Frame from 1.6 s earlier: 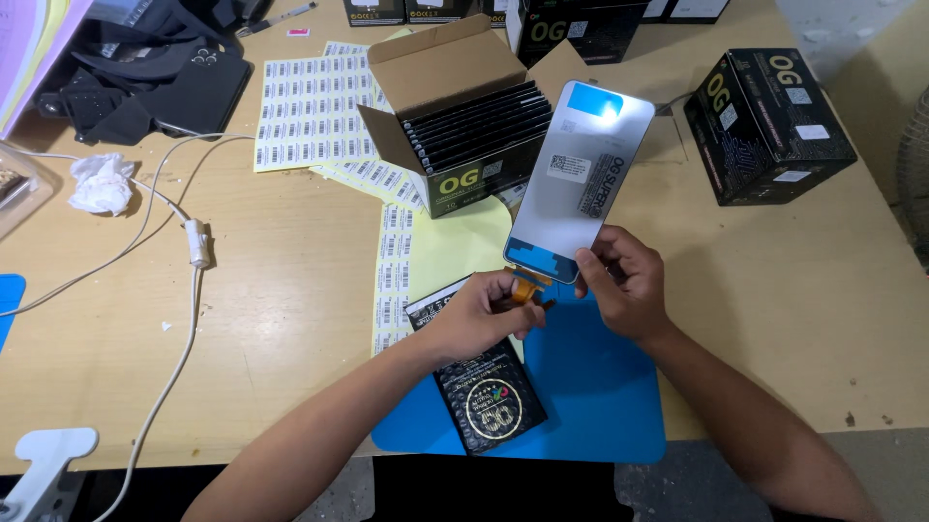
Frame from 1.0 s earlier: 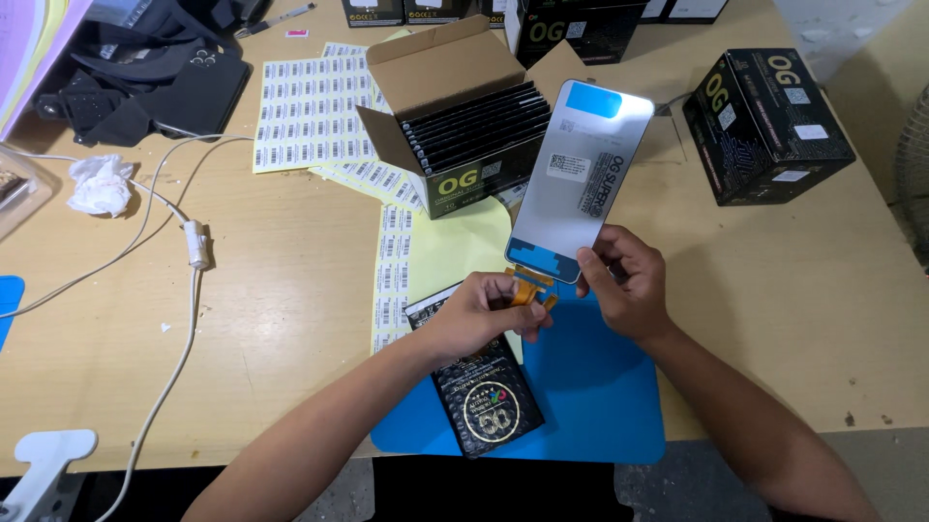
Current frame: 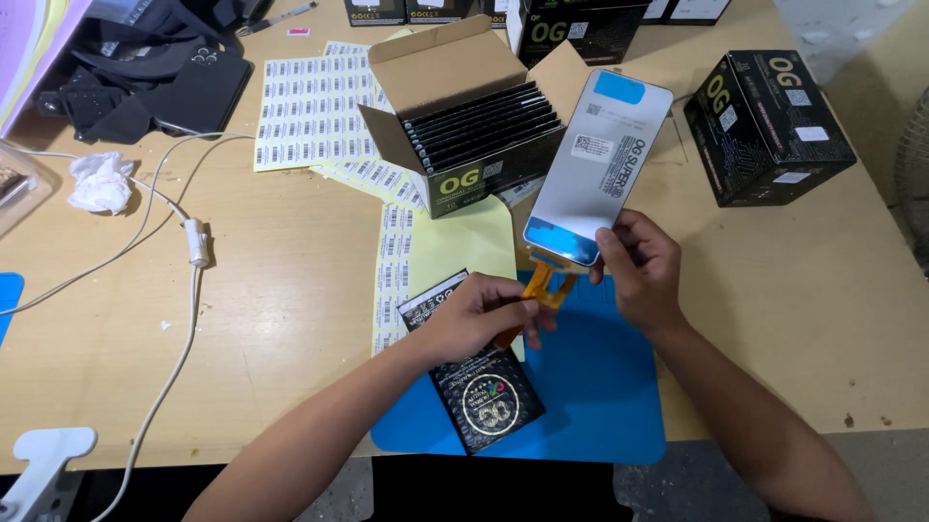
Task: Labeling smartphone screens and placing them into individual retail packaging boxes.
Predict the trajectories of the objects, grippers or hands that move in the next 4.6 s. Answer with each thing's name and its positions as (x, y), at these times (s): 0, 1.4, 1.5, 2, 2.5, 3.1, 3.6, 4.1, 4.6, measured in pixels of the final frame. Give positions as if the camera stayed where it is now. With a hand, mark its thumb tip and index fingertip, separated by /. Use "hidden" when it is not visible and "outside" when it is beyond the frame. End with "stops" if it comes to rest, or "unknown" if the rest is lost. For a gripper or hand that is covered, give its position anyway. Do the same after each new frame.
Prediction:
smartphone screen with orange flex cable: (598, 167) (520, 264) (525, 259) (534, 210) (519, 202) (530, 211) (516, 167) stops
flat black retail package with gold OG logo: (472, 364) (453, 372) (453, 372) (439, 378) (414, 373) (414, 375) (405, 368) stops
left hand: (538, 303)/(558, 318) (535, 309)/(531, 287) (537, 308)/(534, 283) (476, 245)/(489, 225) (470, 225)/(470, 201) (489, 254)/(488, 232) (480, 242)/(468, 213) (478, 243)/(472, 203) (459, 251)/(451, 223)
right hand: (607, 231)/(594, 218) (560, 268)/(538, 295) (564, 268)/(541, 294) (557, 255)/(584, 196) (606, 211)/(609, 198) (563, 302)/(563, 299) (615, 267)/(616, 264) (611, 245)/(612, 242) (617, 240)/(619, 237)

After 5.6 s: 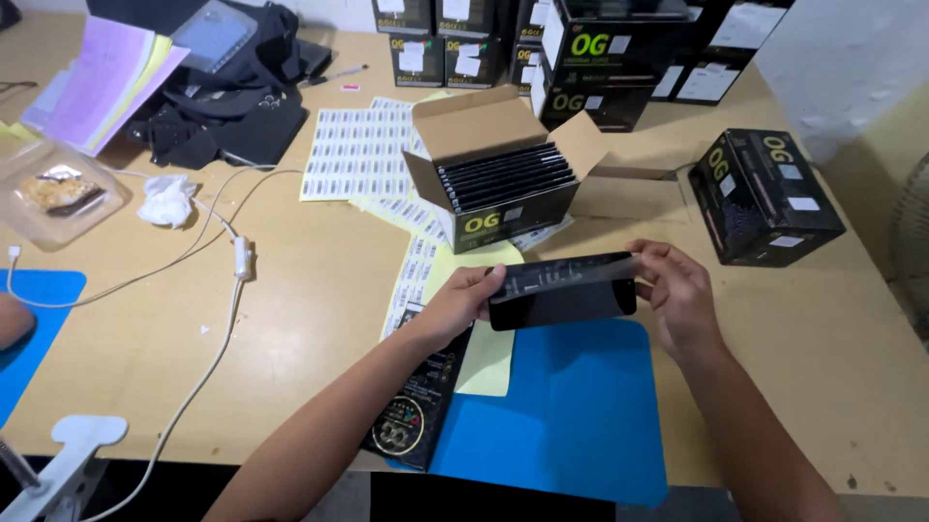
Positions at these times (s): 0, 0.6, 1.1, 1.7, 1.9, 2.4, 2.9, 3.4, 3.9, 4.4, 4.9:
smartphone screen with orange flex cable: (562, 291) (554, 269) (542, 253) (546, 252) (546, 249) (544, 261) (534, 258) (541, 247) (541, 249) (549, 254) (555, 261)
left hand: (505, 269)/(520, 293) (500, 253)/(514, 283) (486, 250)/(510, 273) (492, 255)/(515, 275) (486, 255)/(508, 273) (497, 260)/(512, 275) (504, 265)/(515, 269) (495, 266)/(520, 290) (505, 270)/(530, 289) stops
right hand: (647, 252)/(643, 265) (638, 252)/(636, 261) (591, 289)/(593, 281) (618, 262)/(614, 263) (620, 259)/(611, 275) (623, 257)/(610, 277) (612, 292)/(606, 305) (525, 353)/(512, 290) (540, 321)/(536, 268) (574, 282)/(579, 229) (626, 258)/(630, 216)

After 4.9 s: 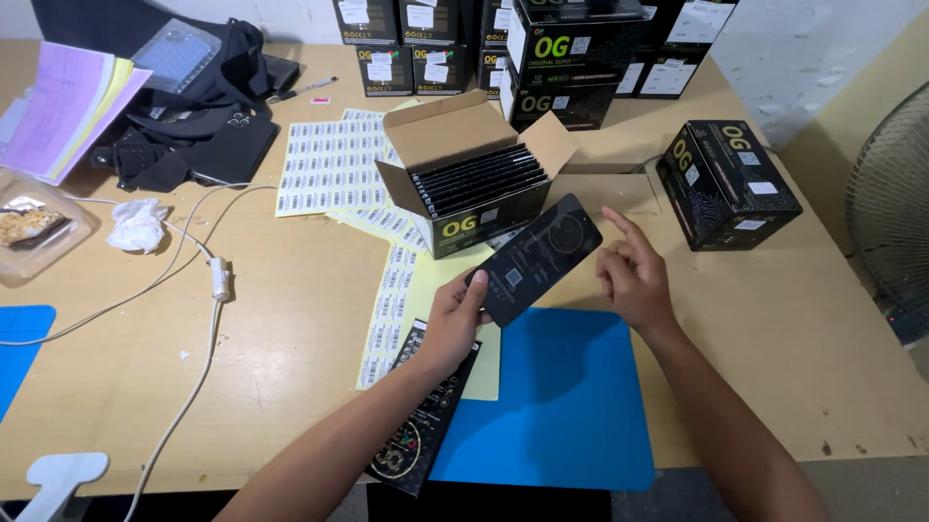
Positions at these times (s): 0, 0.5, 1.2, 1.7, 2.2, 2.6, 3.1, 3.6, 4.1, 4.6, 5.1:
smartphone screen with orange flex cable: (533, 260) (572, 288) (531, 261) (516, 245) (506, 230) (518, 237) (511, 238) (509, 240) (512, 245) (517, 251) (520, 256)
mostly used yellow barcode label sheet: (433, 315) (433, 315) (433, 315) (432, 320) (504, 324) (477, 335) (514, 352) (506, 351) (510, 347) (507, 351) (509, 355)
left hand: (481, 270)/(511, 283) (508, 303)/(531, 317) (484, 288)/(510, 267) (474, 283)/(493, 260) (472, 269)/(485, 252) (480, 275)/(493, 256) (477, 274)/(494, 256) (476, 273)/(492, 259) (485, 274)/(499, 266) (487, 279)/(502, 273) (491, 283)/(504, 275)
right hand: (602, 252)/(602, 211) (614, 263)/(614, 264) (524, 334)/(514, 310) (490, 358)/(480, 351) (577, 348)/(560, 347) (498, 395)/(498, 385) (495, 415)/(505, 370) (482, 421)/(481, 368) (481, 412)/(485, 385) (501, 402)/(494, 405) (511, 413)/(499, 414)

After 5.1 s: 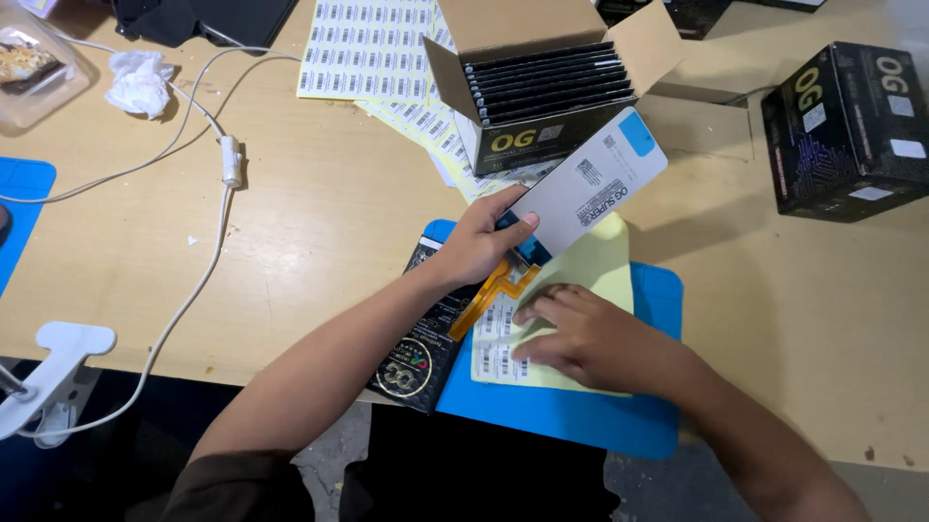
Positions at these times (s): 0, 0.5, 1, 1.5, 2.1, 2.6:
smartphone screen with orange flex cable: (584, 187) (590, 178) (606, 205) (602, 212) (606, 219) (619, 221)
mostly used yellow barcode label sheet: (555, 304) (572, 310) stops
small white barcode sticker: (520, 365) (577, 319) (604, 212) (602, 210) (598, 218) hidden
left hand: (542, 214)/(559, 207) (553, 219)/(568, 213) (563, 245)/(566, 237) (564, 260)/(566, 225) (568, 252)/(575, 225) (583, 280)/(574, 250)
right hand: (536, 361)/(522, 359) (580, 319)/(584, 309) (604, 219)/(614, 211) (601, 217)/(633, 202) (617, 217)/(620, 211) (600, 203)/(619, 202)

